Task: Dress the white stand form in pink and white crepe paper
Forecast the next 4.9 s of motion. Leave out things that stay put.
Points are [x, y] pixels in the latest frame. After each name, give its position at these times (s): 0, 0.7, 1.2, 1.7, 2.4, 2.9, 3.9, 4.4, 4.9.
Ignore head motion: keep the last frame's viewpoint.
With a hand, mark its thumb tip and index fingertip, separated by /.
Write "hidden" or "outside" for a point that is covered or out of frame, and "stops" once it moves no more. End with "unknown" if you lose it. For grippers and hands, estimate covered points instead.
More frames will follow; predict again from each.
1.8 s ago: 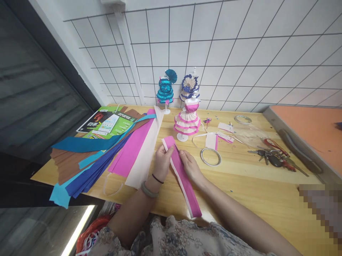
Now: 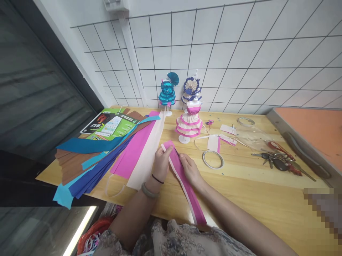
right hand: [180, 153]/[177, 161] [179, 152]/[175, 157] [179, 152]/[175, 158] [179, 152]/[175, 157] [179, 150]/[176, 156] [180, 149]/[178, 157] [182, 150]/[177, 155] [182, 149]/[180, 156] [186, 149]/[184, 157]

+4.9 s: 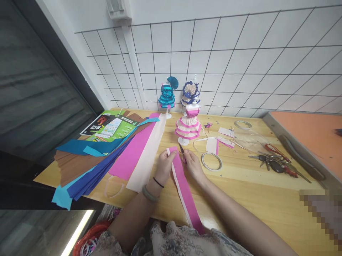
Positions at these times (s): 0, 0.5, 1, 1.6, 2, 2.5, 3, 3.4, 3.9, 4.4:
pink and white crepe paper strip: [185, 188] [183, 180] [180, 176] [184, 171] [204, 164] [213, 165] [212, 164] [211, 157] [224, 151] [225, 152]
small snips with yellow and black handles: [182, 150] [213, 175] [222, 176] [236, 181] stops
left hand: [177, 151]/[177, 153] [169, 146]/[170, 147] [166, 144]/[169, 147] [164, 143]/[167, 145] [176, 150]/[177, 150] [184, 155]/[183, 156] [187, 155]/[188, 152] [181, 137]/[179, 130] [197, 119]/[193, 112] [196, 118]/[190, 111]
right hand: [185, 150]/[183, 159] [216, 179]/[213, 177] [221, 179]/[219, 170] [193, 183]/[190, 172] [228, 171]/[225, 161] [247, 170]/[244, 162] [191, 159]/[190, 154] [196, 149]/[199, 151] [212, 137]/[209, 142] [216, 133]/[212, 139]

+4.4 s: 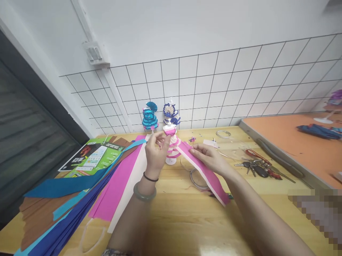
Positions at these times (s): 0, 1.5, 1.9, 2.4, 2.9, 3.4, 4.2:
pink and white crepe paper strip: [204, 169] [157, 151] [167, 159] [176, 162] [188, 162] [196, 161] [176, 150]
small snips with yellow and black handles: [220, 195] [219, 195] [219, 196] [225, 176] [222, 173] [225, 177] [225, 169]
left hand: [171, 139]/[166, 133] [142, 132]/[143, 131] [154, 134]/[155, 133] [167, 138]/[168, 135] [183, 143]/[183, 139] [204, 160]/[204, 155] [196, 164]/[196, 151]
right hand: [191, 150]/[191, 156] [215, 187]/[212, 188] [226, 203]/[217, 197] [227, 178]/[222, 175] [207, 177]/[203, 171] [209, 181]/[214, 186] [210, 174]/[214, 178]

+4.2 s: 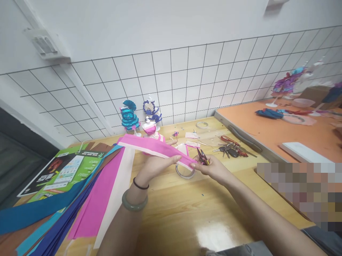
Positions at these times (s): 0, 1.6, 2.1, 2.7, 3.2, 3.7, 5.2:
small snips with yellow and black handles: [203, 157] [198, 163] [197, 163] [197, 163] [197, 163] [197, 163] [194, 167]
left hand: [177, 158]/[177, 145] [172, 150]/[170, 142] [172, 151]/[170, 143] [172, 151]/[171, 144] [172, 151]/[171, 143] [172, 151]/[171, 144] [170, 156]/[169, 137]
right hand: [191, 165]/[195, 167] [195, 154]/[199, 167] [192, 155]/[199, 166] [192, 155]/[197, 167] [192, 156]/[198, 168] [192, 156]/[197, 167] [194, 161]/[192, 173]

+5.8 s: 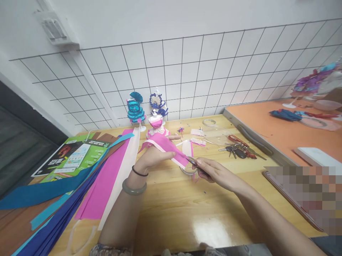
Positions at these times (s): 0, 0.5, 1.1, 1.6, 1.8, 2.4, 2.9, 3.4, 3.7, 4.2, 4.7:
pink and white crepe paper strip: [164, 144] [164, 144] [166, 144] [167, 146] [167, 146] [169, 147] stops
small snips with yellow and black handles: [197, 166] [197, 164] [196, 165] [195, 166] [194, 166] [192, 166] [192, 164] [192, 164] [191, 164] stops
left hand: [176, 154]/[180, 138] [177, 156]/[182, 139] [178, 157]/[184, 140] [179, 158]/[183, 140] [179, 157]/[182, 141] [181, 159]/[185, 142] stops
right hand: [196, 160]/[198, 178] [196, 159]/[196, 175] [194, 160]/[196, 172] [190, 157]/[195, 170] [190, 159]/[195, 173] [188, 155]/[194, 173] [188, 155]/[192, 173] stops

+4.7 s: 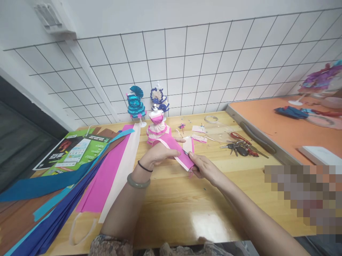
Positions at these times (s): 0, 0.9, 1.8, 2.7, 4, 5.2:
pink and white crepe paper strip: [171, 143] [171, 143] [173, 144] [174, 144] [176, 145] [183, 145]
left hand: [183, 154]/[186, 140] [183, 154]/[185, 140] [186, 157]/[188, 142] [187, 158]/[190, 143] [188, 158]/[189, 143] [192, 153]/[191, 143]
right hand: [189, 153]/[192, 168] [188, 152]/[192, 169] [188, 151]/[193, 172] [187, 149]/[192, 168] [188, 150]/[192, 166] [196, 152]/[196, 169]

